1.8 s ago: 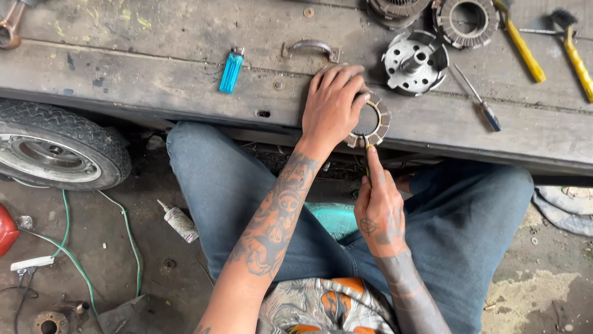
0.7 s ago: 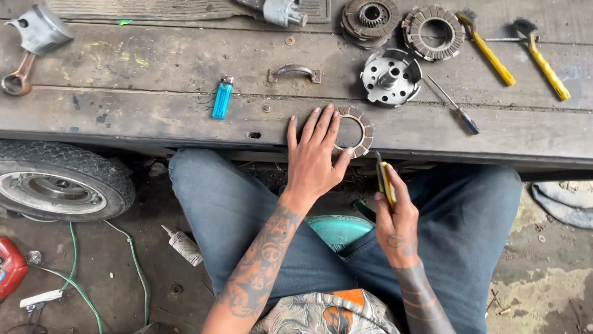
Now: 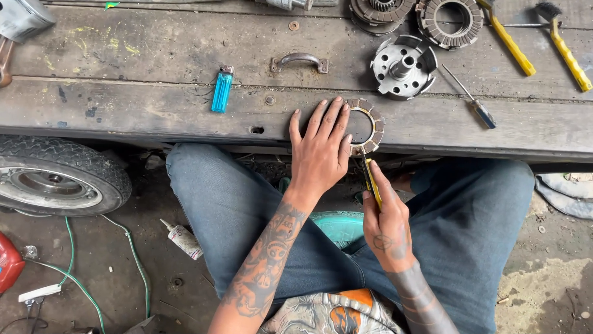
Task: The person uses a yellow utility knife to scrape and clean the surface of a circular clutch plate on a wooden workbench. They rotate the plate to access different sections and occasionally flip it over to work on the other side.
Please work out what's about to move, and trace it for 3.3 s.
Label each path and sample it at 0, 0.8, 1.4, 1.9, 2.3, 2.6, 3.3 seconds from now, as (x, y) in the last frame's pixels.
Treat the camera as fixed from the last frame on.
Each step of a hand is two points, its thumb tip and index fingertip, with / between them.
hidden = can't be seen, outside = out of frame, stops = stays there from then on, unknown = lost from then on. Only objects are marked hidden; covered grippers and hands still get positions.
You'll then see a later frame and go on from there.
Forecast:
yellow utility knife: (372, 180) (365, 168) (363, 171) (363, 172) (363, 179) (363, 174) (364, 174)
right hand: (368, 191)/(373, 157) (366, 187)/(368, 156) (363, 190)/(366, 158) (366, 192)/(369, 163) (366, 198)/(369, 169) (364, 192)/(367, 160) (368, 193)/(369, 162)

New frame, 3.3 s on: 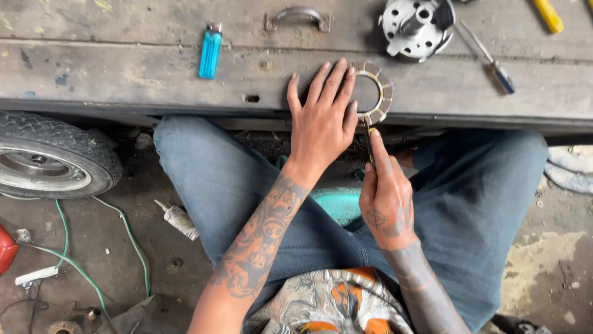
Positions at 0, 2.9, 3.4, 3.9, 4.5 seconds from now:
yellow utility knife: (370, 146) hidden (398, 167) (404, 175) (390, 160)
clutch plate with brassy inner rim: (364, 93) hidden (355, 110) (357, 106) (359, 102)

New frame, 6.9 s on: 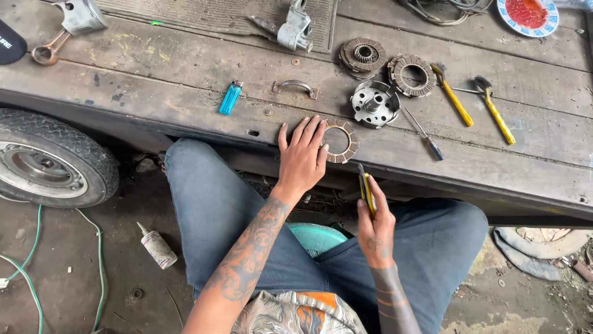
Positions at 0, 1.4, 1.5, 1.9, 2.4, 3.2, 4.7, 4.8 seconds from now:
yellow utility knife: (367, 191) (356, 213) (361, 213) (366, 197) (352, 179) (354, 217) (356, 180) (355, 179)
left hand: (326, 145)/(324, 122) (348, 172)/(325, 127) (349, 176)/(326, 127) (346, 182)/(327, 126) (333, 156)/(334, 125) (338, 125)/(340, 119) (340, 130)/(338, 122) (340, 130)/(338, 123)
right hand: (362, 199)/(371, 173) (354, 225)/(359, 197) (359, 225)/(365, 197) (362, 208)/(369, 181) (351, 185)/(353, 158) (357, 229)/(354, 204) (353, 188)/(356, 162) (353, 187)/(356, 160)

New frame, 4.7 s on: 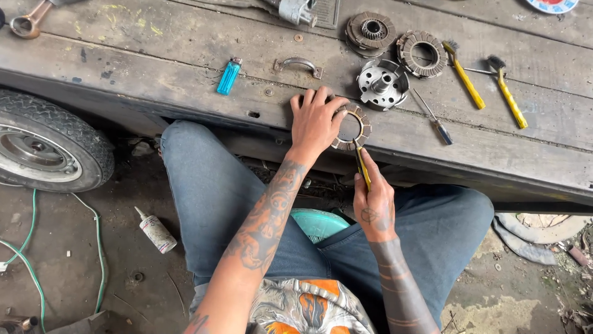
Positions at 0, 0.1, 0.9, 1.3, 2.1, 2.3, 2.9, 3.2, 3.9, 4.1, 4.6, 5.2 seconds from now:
yellow utility knife: (362, 166) (362, 165) (366, 205) (371, 202) (361, 164) (360, 162) (340, 196) (373, 204) (382, 189) (378, 167) (361, 161) (358, 174)
left hand: (346, 113)/(344, 104) (346, 113)/(344, 105) (347, 119)/(343, 103) (347, 156)/(346, 114) (349, 115)/(358, 107) (345, 111)/(358, 107) (344, 108)/(360, 106) (360, 135)/(353, 104) (355, 135)/(353, 108) (333, 116)/(355, 104) (331, 115)/(356, 108) (335, 120)/(358, 116)
right hand: (359, 174)/(363, 147) (359, 173)/(363, 145) (365, 215)/(367, 189) (367, 210)/(373, 185) (359, 170)/(364, 142) (358, 169)/(362, 142) (347, 210)/(343, 183) (371, 209)/(374, 185) (375, 196)/(385, 171) (372, 178)/(378, 150) (359, 169)/(360, 140) (358, 186)/(361, 157)

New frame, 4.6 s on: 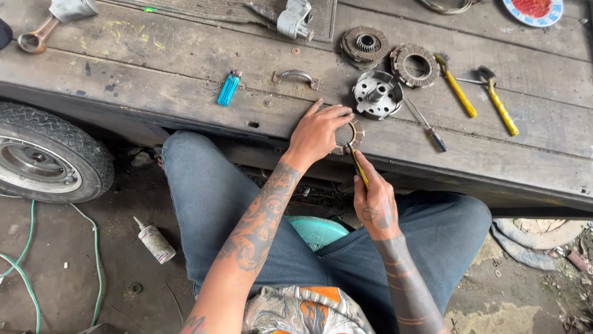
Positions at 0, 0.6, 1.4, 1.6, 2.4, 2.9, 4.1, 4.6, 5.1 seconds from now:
yellow utility knife: (359, 169) (357, 182) (383, 182) (378, 180) (387, 188) (390, 196) (385, 189) (378, 193) (380, 191)
clutch plate with brassy inner rim: (343, 134) (345, 139) (345, 140) (344, 141) (324, 134) (317, 156) (340, 178) (287, 150) (219, 97)
left hand: (330, 124)/(353, 117) (333, 129)/(356, 125) (355, 157)/(359, 127) (346, 160)/(362, 129) (320, 126)/(316, 115) (299, 207)/(291, 144) (305, 186)/(314, 179) (270, 153)/(276, 137) (169, 68)/(181, 45)
right hand: (358, 177)/(358, 148) (357, 193)/(359, 164) (378, 192)/(388, 169) (374, 190)/(383, 166) (382, 196)/(395, 173) (383, 204)/(393, 181) (377, 199)/(388, 178) stops

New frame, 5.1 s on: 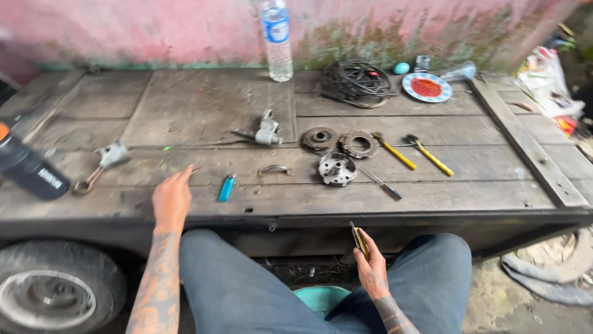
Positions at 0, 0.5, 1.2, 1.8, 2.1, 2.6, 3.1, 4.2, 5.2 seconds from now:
yellow utility knife: (359, 241) (368, 243) (356, 243) (356, 241) (354, 243) (350, 247) (357, 258) (347, 251) (355, 244)
clutch plate with brassy inner rim: (220, 196) (171, 173) stops
clutch plate with narrow brown pads: (359, 144) (359, 144) (359, 144) (366, 140) (386, 138) (342, 175) (333, 310) outside outside
left hand: (183, 183)/(191, 166) (184, 179)/(182, 170) (346, 154)/(348, 141) (361, 158)/(365, 146) (364, 152)/(380, 145) (324, 204)/(336, 196) outside outside outside
right hand: (357, 249)/(359, 229) (363, 249)/(366, 232) (353, 249)/(354, 232) (354, 245)/(352, 230) (352, 248)/(350, 231) (347, 254)/(347, 235) (350, 260)/(357, 251) (344, 260)/(344, 241) (357, 257)/(356, 231)

